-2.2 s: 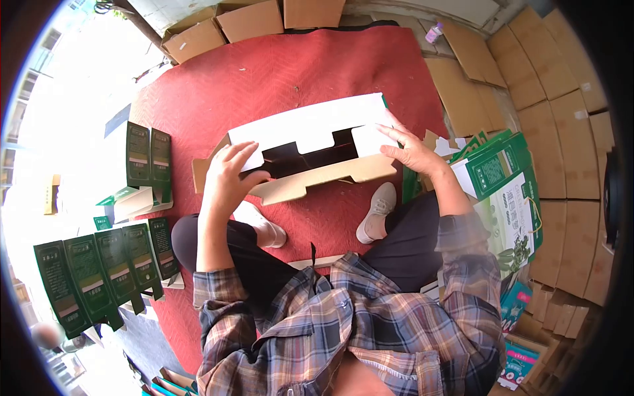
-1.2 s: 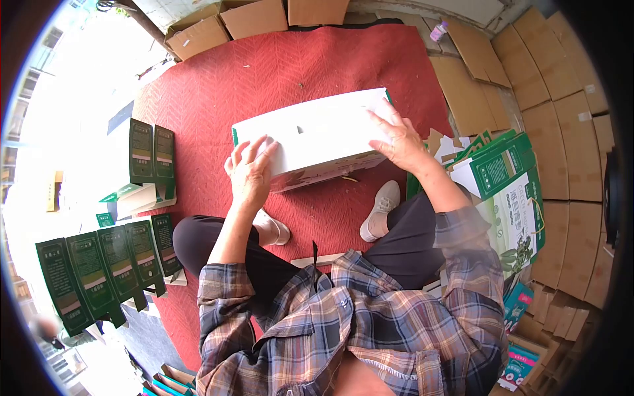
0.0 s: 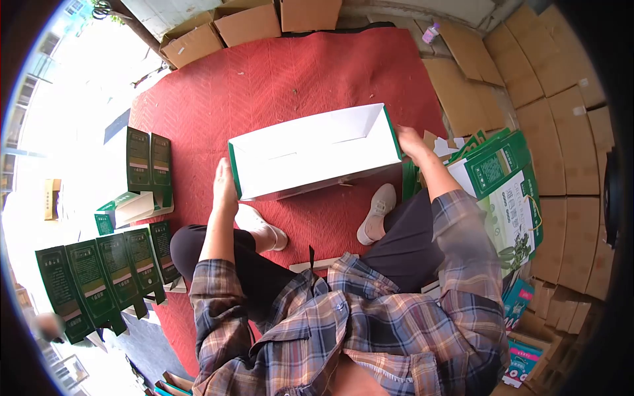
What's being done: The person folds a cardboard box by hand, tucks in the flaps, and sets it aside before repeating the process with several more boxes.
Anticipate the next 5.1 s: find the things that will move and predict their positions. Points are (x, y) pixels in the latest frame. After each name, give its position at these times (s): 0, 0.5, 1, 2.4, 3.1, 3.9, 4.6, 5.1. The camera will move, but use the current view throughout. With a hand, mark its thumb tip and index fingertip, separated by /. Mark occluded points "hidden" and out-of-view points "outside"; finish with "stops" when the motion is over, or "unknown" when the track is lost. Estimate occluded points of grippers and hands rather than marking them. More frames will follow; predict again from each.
green and white radish gift box: (315, 153) (310, 113) (310, 145) (306, 151) (306, 152) (304, 151) (240, 142) (87, 159)
left hand: (222, 156)/(230, 155) (189, 159)/(212, 145) (250, 178)/(244, 164) (276, 184)/(263, 148) (290, 186)/(282, 154) (293, 184)/(283, 149) (241, 164)/(234, 162) (87, 176)/(93, 168)
right hand: (387, 125)/(384, 129) (415, 105)/(399, 109) (386, 154)/(381, 138) (359, 131)/(363, 115) (359, 166)/(348, 136) (358, 163)/(343, 131) (366, 128)/(366, 99) (418, 125)/(420, 114)

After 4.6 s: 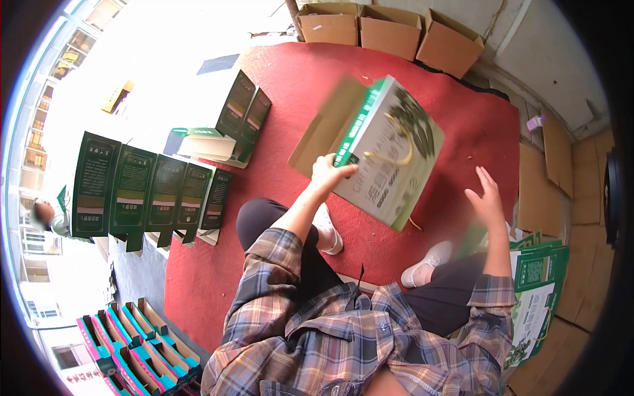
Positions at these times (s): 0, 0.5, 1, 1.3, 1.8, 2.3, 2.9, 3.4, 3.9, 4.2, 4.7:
green and white radish gift box: (374, 148) (193, 77) (196, 84) (197, 85) (204, 81) stops
green and white radish gift box: (535, 302) (535, 302) (535, 302) (535, 302) (535, 302) (535, 302) (535, 302) (529, 319) (546, 314) (561, 238) (439, 203)
left hand: (355, 165)/(344, 159) (185, 92)/(193, 88) (178, 110)/(188, 112) (179, 114)/(188, 119) (270, 135)/(268, 128) (392, 233)/(400, 217) (378, 230)/(380, 214) (377, 231)/(379, 214) (383, 226)/(387, 207) (393, 204)/(404, 176) (360, 174)/(345, 133)
right hand: (469, 190)/(479, 165) (504, 206)/(508, 197) (492, 207)/(495, 201) (487, 206)/(488, 199) (493, 210)/(493, 201) (517, 285)/(522, 283) (487, 358)/(487, 365) (497, 370)/(497, 368) (518, 375)/(522, 369) (550, 337)/(554, 327) (540, 228)/(530, 213)

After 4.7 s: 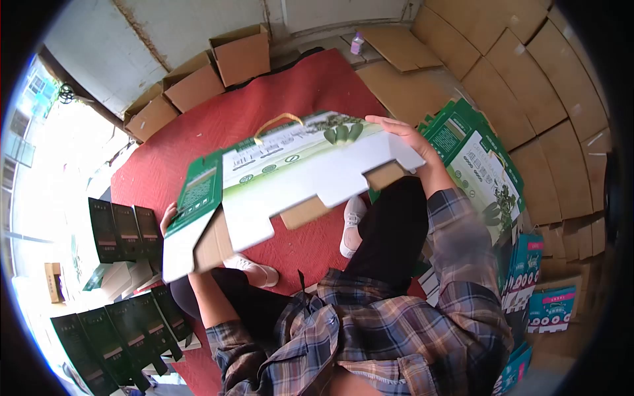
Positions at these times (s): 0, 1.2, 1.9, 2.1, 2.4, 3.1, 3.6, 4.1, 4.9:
green and white radish gift box: (292, 183) (279, 190) (272, 179) (266, 179) (267, 183) (272, 192) (269, 192) (260, 201) (266, 191)
left hand: (189, 225)/(168, 206) (215, 224)/(216, 217) (200, 219)/(200, 214) (190, 217)/(192, 210) (190, 212)/(190, 203) (203, 198)/(197, 185) (225, 228)/(220, 213) (160, 243)/(143, 233) (243, 222)/(229, 204)
right hand: (383, 118)/(366, 117) (328, 133)/(357, 101) (341, 148)/(341, 111) (339, 152)/(333, 120) (330, 160)/(324, 134) (335, 172)/(328, 158) (330, 167)/(327, 145) (317, 188)/(310, 160) (306, 198)/(296, 165)

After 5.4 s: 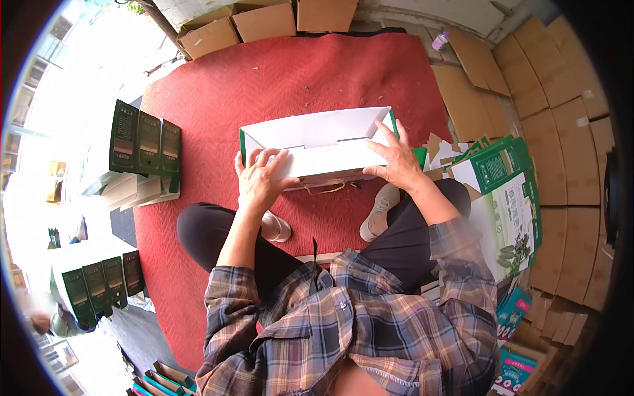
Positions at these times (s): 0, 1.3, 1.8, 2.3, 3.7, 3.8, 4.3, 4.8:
left hand: (297, 180)/(284, 149) (250, 162)/(255, 160) (258, 153)/(243, 138) (252, 157)/(256, 133) (278, 155)/(272, 147) (276, 154)/(272, 150) (305, 182)/(297, 150) (304, 180)/(298, 146)
right hand: (367, 168)/(370, 138) (397, 150)/(394, 144) (395, 133)/(397, 132) (400, 128)/(393, 110) (375, 129)/(378, 117) (370, 146)/(373, 126) (372, 166)/(364, 138) (368, 174)/(360, 134)

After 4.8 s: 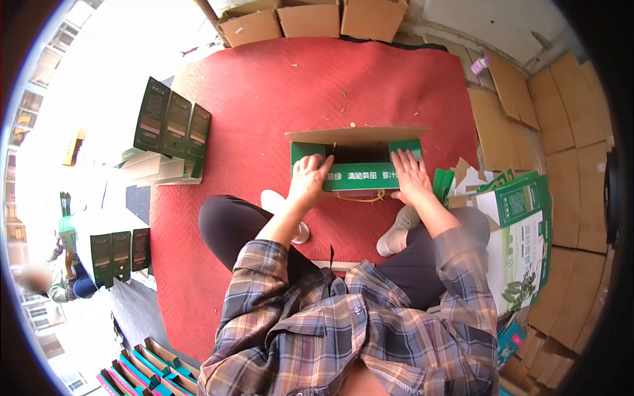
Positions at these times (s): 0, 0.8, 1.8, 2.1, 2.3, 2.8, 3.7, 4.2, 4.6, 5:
green and white radish gift box: (357, 161) (311, 115) (188, 249) (179, 236) stops
green and white radish gift box: (517, 246) (517, 246) (517, 246) (517, 246) (517, 246) (517, 246) (517, 248) (525, 252) (552, 216) (476, 114)
left hand: (334, 189)/(333, 154) (312, 157)/(286, 133) (194, 274)/(198, 265) (182, 259)/(190, 251) (194, 255)/(184, 261) (220, 233)/(211, 230) (312, 168)/(316, 152) (307, 171)/(309, 154) (307, 167)/(313, 147) (314, 158)/(295, 106)
right hand: (396, 191)/(395, 150) (440, 150)/(446, 123) (490, 205)/(491, 200) (493, 216)/(485, 212) (480, 227)/(480, 226) (479, 250)/(482, 248) (498, 298)/(501, 307) (520, 314)/(518, 311) (549, 300)/(552, 295) (544, 206)/(543, 194)

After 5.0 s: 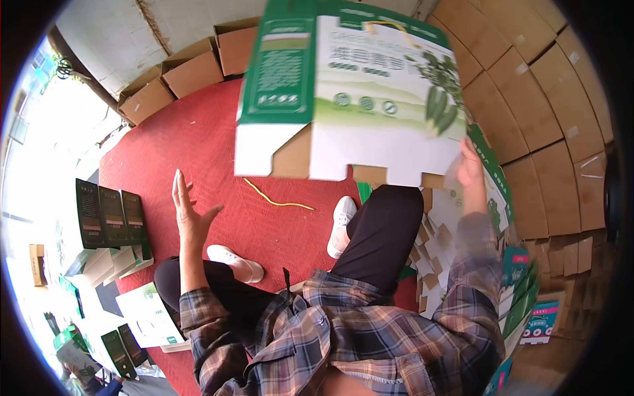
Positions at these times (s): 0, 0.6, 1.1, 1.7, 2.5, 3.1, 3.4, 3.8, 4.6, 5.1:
green and white radish gift box: (352, 94) (267, 178) (260, 182) (262, 190) (256, 186) (251, 181) (253, 176) (248, 189) (241, 197) (233, 192)
left hand: (217, 204)/(182, 168) (189, 202)/(192, 200) (186, 206)/(194, 210) (205, 226)/(204, 221) (205, 225)/(205, 223) (175, 208)/(155, 196) (192, 203)/(168, 183) (202, 191)/(180, 165) (215, 218)/(209, 196) (193, 236)/(181, 200)
right hand: (461, 138)/(456, 128) (367, 110)/(351, 124) (343, 111)/(351, 113) (354, 119)/(346, 117) (334, 158)/(332, 138) (331, 174)/(320, 152) (332, 173)/(320, 155) (333, 174)/(321, 160) (311, 189)/(309, 156) (311, 173)/(307, 152)

